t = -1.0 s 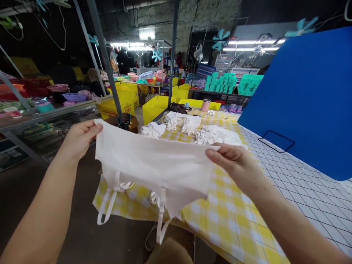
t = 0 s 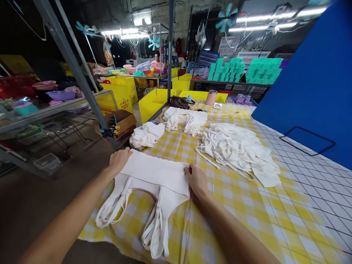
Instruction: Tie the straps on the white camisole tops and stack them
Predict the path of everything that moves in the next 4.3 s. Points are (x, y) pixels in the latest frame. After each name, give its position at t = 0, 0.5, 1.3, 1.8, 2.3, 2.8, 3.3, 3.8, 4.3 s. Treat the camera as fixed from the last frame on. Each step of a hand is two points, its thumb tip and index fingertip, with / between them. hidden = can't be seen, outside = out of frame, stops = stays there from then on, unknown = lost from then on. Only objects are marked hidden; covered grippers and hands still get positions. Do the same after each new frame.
white camisole top: hidden hidden (255, 211) (240, 232) (236, 258) outside outside (259, 254) (252, 242)
left hand: (132, 152)/(129, 153) (158, 166)/(158, 159) (250, 221)/(253, 231) outside (219, 202)/(221, 196) (222, 248)/(223, 222) (231, 222)/(237, 222) (205, 222)/(209, 213) (221, 200)/(225, 196)
right hand: (186, 168)/(186, 172) (209, 165)/(209, 168) outside (247, 242)/(252, 253) outside (322, 258)/(317, 246) outside outside (303, 263)/(298, 252)

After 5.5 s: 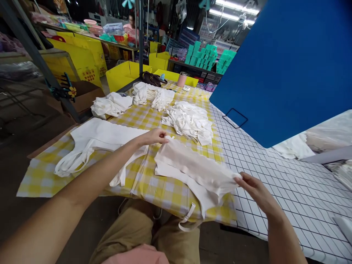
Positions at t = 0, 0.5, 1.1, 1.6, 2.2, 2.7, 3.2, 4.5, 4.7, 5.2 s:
white camisole top: (195, 172) (191, 179) (185, 187) (183, 170) (185, 169) (182, 167) (183, 167) (181, 167) stops

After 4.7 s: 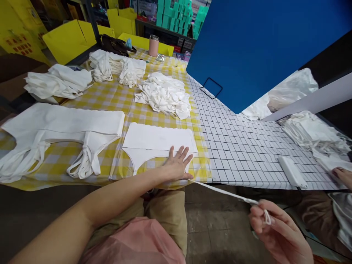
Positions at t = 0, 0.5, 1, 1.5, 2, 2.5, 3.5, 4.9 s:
left hand: (194, 177)/(192, 155) (192, 177)/(192, 156) (206, 168)/(205, 172) (189, 164)/(184, 168) (176, 150)/(176, 149) (177, 147)/(177, 148) (173, 148)/(176, 150) (141, 164)/(146, 151)
right hand: (267, 216)/(260, 206) (262, 176)/(255, 183) (205, 169)/(208, 183) (191, 166)/(190, 171) (182, 147)/(182, 150) (179, 145)/(178, 147) (181, 151)/(182, 148) (136, 192)/(138, 187)

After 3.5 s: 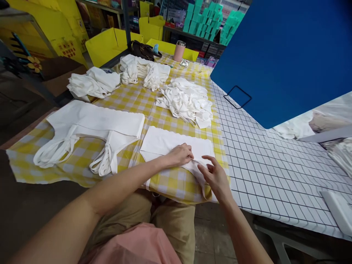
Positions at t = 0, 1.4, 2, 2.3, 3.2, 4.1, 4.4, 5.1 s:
white camisole top: (177, 150) (178, 153) (175, 156) (173, 156) (169, 151) (169, 150) (170, 151) (179, 151)
left hand: (190, 159)/(192, 160) (155, 170)/(161, 157) (155, 170)/(161, 159) (154, 169)/(161, 158) (155, 165)/(163, 154) (168, 161)/(166, 162) (163, 157)/(160, 162) (163, 156)/(163, 155)
right hand: (199, 163)/(200, 160) (147, 199)/(149, 193) (178, 241)/(175, 259) (198, 224)/(186, 245) (195, 150)/(195, 139) (167, 159)/(168, 157) (164, 164)/(163, 160) (171, 154)/(168, 157)

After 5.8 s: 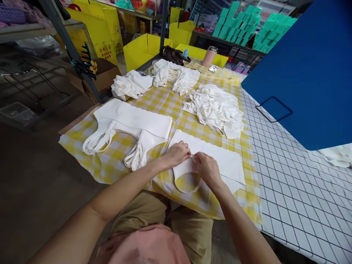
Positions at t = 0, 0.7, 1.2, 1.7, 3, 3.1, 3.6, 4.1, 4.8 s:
white camisole top: (207, 159) (207, 159) (207, 159) (209, 160) (254, 133) (252, 133) (210, 173) (214, 174) (120, 128)
left hand: (190, 156)/(190, 157) (188, 153)/(187, 157) (180, 158)/(187, 162) (178, 151)/(184, 154) (198, 109)/(191, 108) (194, 116)/(190, 115) (167, 167)/(169, 171) (168, 160)/(174, 165) (60, 80)/(65, 83)
right hand: (197, 157)/(193, 159) (194, 156)/(191, 159) (198, 188)/(196, 185) (187, 214)/(187, 199) (293, 146)/(293, 145) (289, 158)/(289, 156) (248, 206)/(241, 203) (257, 204)/(248, 200) (173, 123)/(173, 135)

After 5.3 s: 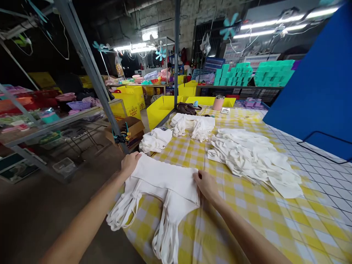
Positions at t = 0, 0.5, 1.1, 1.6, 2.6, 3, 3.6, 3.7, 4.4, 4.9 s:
white camisole top: hidden hidden hidden (273, 171) (261, 236) (237, 235) outside outside (271, 256) outside
left hand: (140, 155)/(140, 157) (147, 161)/(143, 155) (174, 194)/(175, 175) (254, 239)/(240, 210) (237, 216)/(236, 220) (245, 261)/(236, 241) (242, 241)/(249, 242) (252, 230)/(259, 240) (247, 210)/(272, 227) outside
right hand: (196, 174)/(198, 181) (195, 181)/(193, 172) (245, 166)/(245, 159) (270, 190)/(271, 198) outside (268, 227)/(247, 214) outside outside outside outside/(303, 262)

